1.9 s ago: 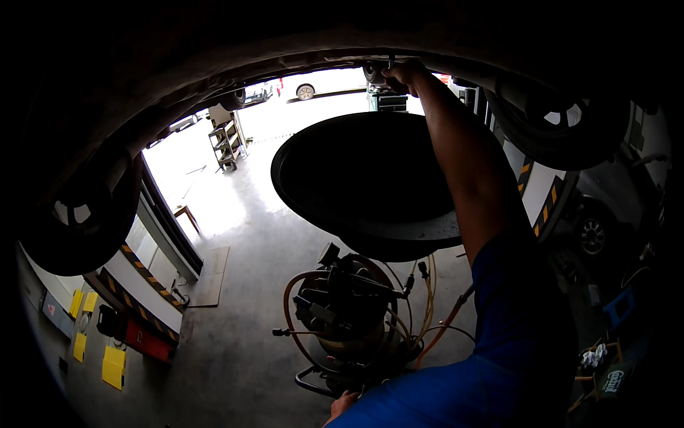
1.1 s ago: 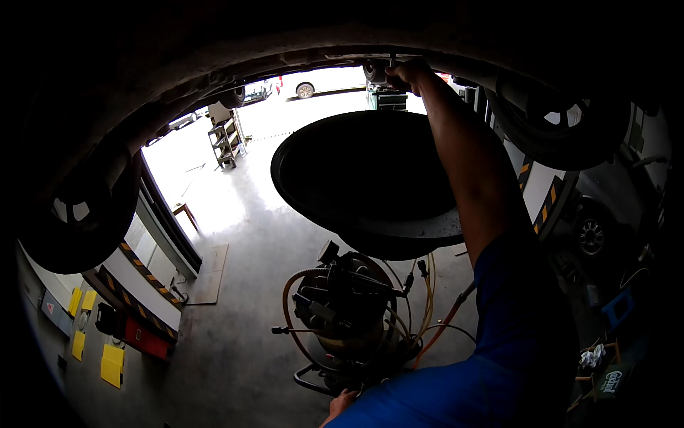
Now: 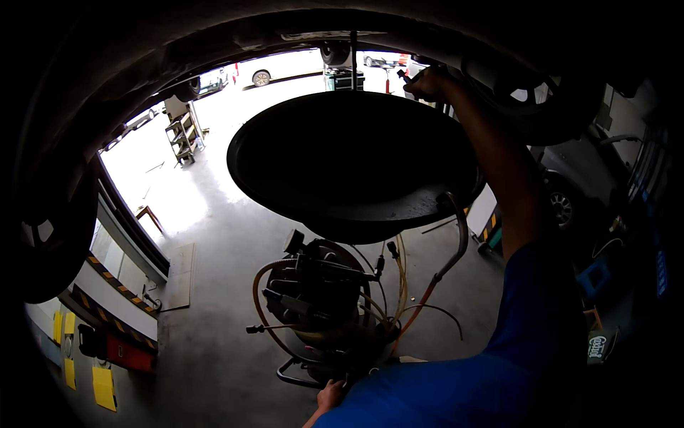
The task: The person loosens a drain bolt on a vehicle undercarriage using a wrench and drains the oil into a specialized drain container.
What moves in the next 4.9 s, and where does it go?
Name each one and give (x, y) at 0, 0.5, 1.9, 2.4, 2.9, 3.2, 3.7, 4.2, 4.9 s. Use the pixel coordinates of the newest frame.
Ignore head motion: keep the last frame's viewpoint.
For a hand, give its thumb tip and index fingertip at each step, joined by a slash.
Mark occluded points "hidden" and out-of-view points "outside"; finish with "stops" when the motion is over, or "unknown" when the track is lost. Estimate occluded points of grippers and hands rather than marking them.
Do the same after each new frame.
metal oil drain bolt: (403, 75) (408, 80) (417, 134) (405, 143) (391, 162) (393, 167) (405, 147) (372, 218) (332, 300)
silver wrench: hidden hidden (349, 422) (326, 419) (306, 416) (303, 416) (303, 414) (309, 407) (294, 422)
left hand: (343, 388)/(344, 381) (344, 388)/(343, 383) outside (357, 427)/outside (318, 420)/(318, 420) (316, 421)/(318, 421) (321, 422)/(320, 422) (319, 415)/(319, 415) outside
right hand: (405, 91)/(415, 92) (411, 95)/(415, 95) (437, 144)/(423, 137) (428, 153)/(411, 145) (409, 166)/(406, 163) (411, 168)/(406, 163) (418, 151)/(409, 139) (494, 157)/(489, 135) (339, 305)/(342, 296)

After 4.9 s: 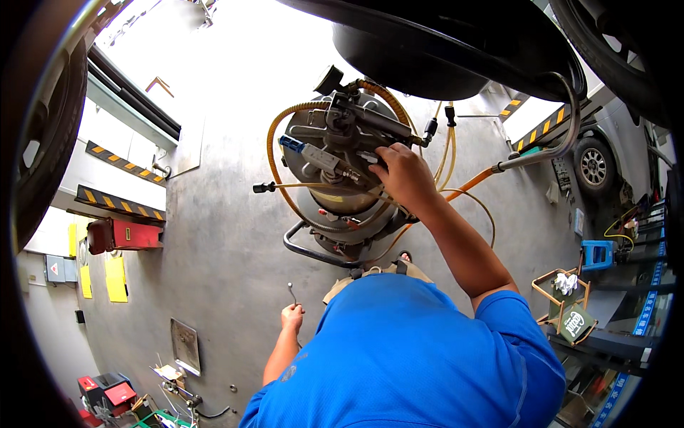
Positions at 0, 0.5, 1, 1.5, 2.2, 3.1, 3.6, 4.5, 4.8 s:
silver wrench: (293, 297) (276, 261) (338, 172) (345, 161) (345, 162) (342, 171) stops
left hand: (300, 308)/(300, 306) (273, 254)/(285, 246) (298, 152)/(328, 141) (309, 152)/(327, 145) (252, 244)/(259, 238) (316, 272)/(317, 271) (357, 280)/(354, 278) (332, 267)/(319, 269) (312, 275)/(306, 273)
right hand: (376, 167)/(382, 157) (384, 244)/(379, 241) (407, 206)/(377, 211) (413, 187)/(387, 198) (403, 181)/(380, 200) (449, 286)/(445, 297) (465, 261)/(464, 266) (474, 266)/(472, 270) (449, 286)/(447, 290)

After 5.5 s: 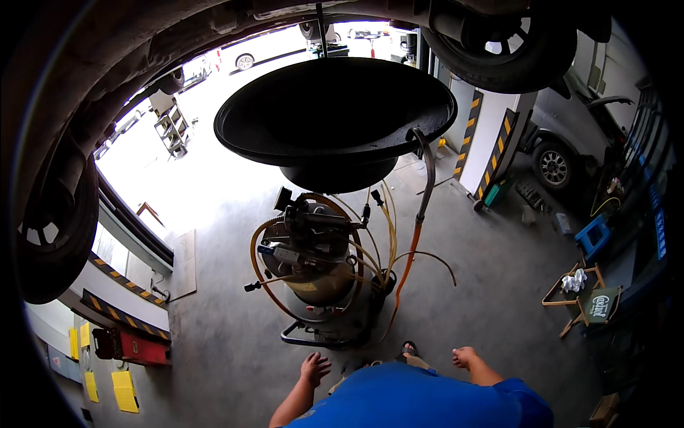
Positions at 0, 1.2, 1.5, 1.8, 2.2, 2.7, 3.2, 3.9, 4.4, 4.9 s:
left hand: (317, 355)/(319, 354) (316, 344)/(325, 344) (316, 345)/(326, 345) (317, 345)/(327, 345) (317, 345)/(327, 345) (324, 347)/(335, 353) (328, 347)/(336, 352) stops
right hand: (454, 351)/(454, 355) (457, 346)/(457, 350) (454, 345)/(453, 349) (454, 345)/(453, 349) (454, 346)/(454, 350) (453, 345)/(453, 350) (453, 343)/(453, 347) (448, 343)/(448, 346) (445, 342)/(445, 345) (438, 342)/(439, 345)

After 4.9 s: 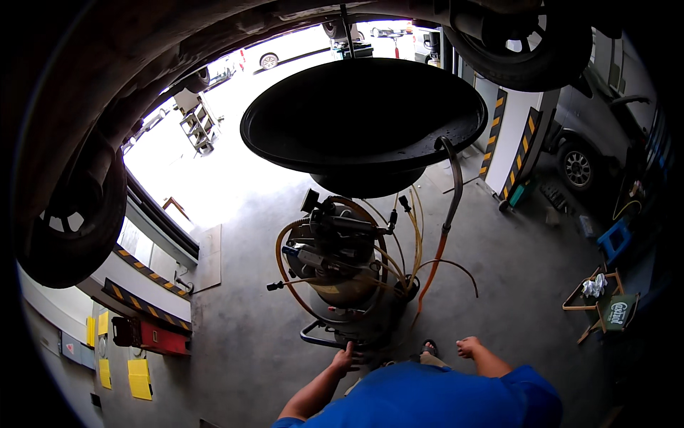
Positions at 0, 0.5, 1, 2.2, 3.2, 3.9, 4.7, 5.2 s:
left hand: (351, 342)/(358, 350) (352, 340)/(359, 351) (345, 376)/(345, 382) outside outside outside outside outside
right hand: (457, 343)/(457, 347) (461, 350)/(461, 353) (481, 374)/(481, 373) (478, 383)/(480, 384) (455, 424)/(457, 417) (419, 403)/(422, 398) (290, 398)/(288, 389) (276, 366)/(280, 363)

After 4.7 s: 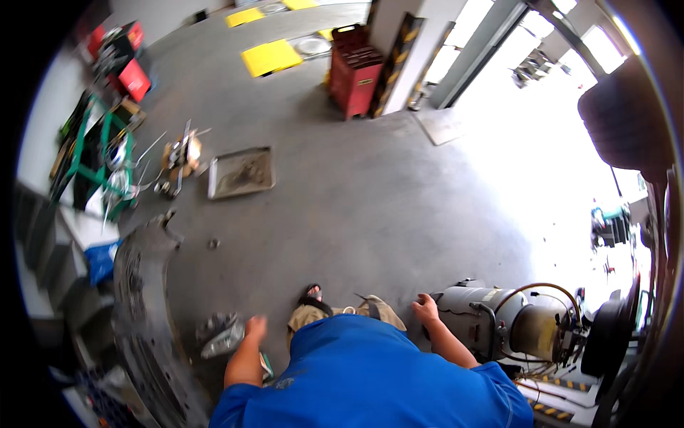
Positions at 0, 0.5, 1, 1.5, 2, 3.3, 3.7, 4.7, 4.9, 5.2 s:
left hand: (260, 320)/(260, 322) (298, 210)/(299, 217) (318, 158)/(316, 164) (402, 79)/(401, 82) (493, 97)/(495, 103) (503, 84)/(503, 88) (509, 78)/(509, 80) (523, 68)/(522, 69) (534, 59)/(532, 60) (540, 64)/(539, 65)
right hand: (415, 305)/(419, 297) (429, 270)/(431, 271) (448, 150)/(449, 155) (453, 175)/(451, 179) (514, 115)/(511, 117) (544, 102)/(543, 104) (550, 125)/(549, 128) (556, 97)/(555, 99) stops

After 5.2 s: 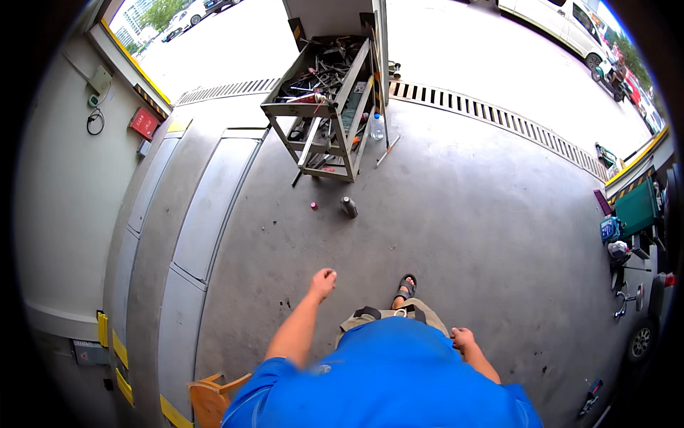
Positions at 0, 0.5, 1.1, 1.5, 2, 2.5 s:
left hand: (333, 277)/(334, 278) (331, 249)/(330, 254) (388, 169)/(386, 173) (486, 140)/(482, 143) (504, 137)/(500, 139) (574, 146)/(570, 148)
right hand: (453, 329)/(453, 331) (476, 224)/(476, 227) (496, 236)/(495, 242) (533, 252)/(529, 256) (564, 220)/(561, 224) (584, 225)/(581, 228)

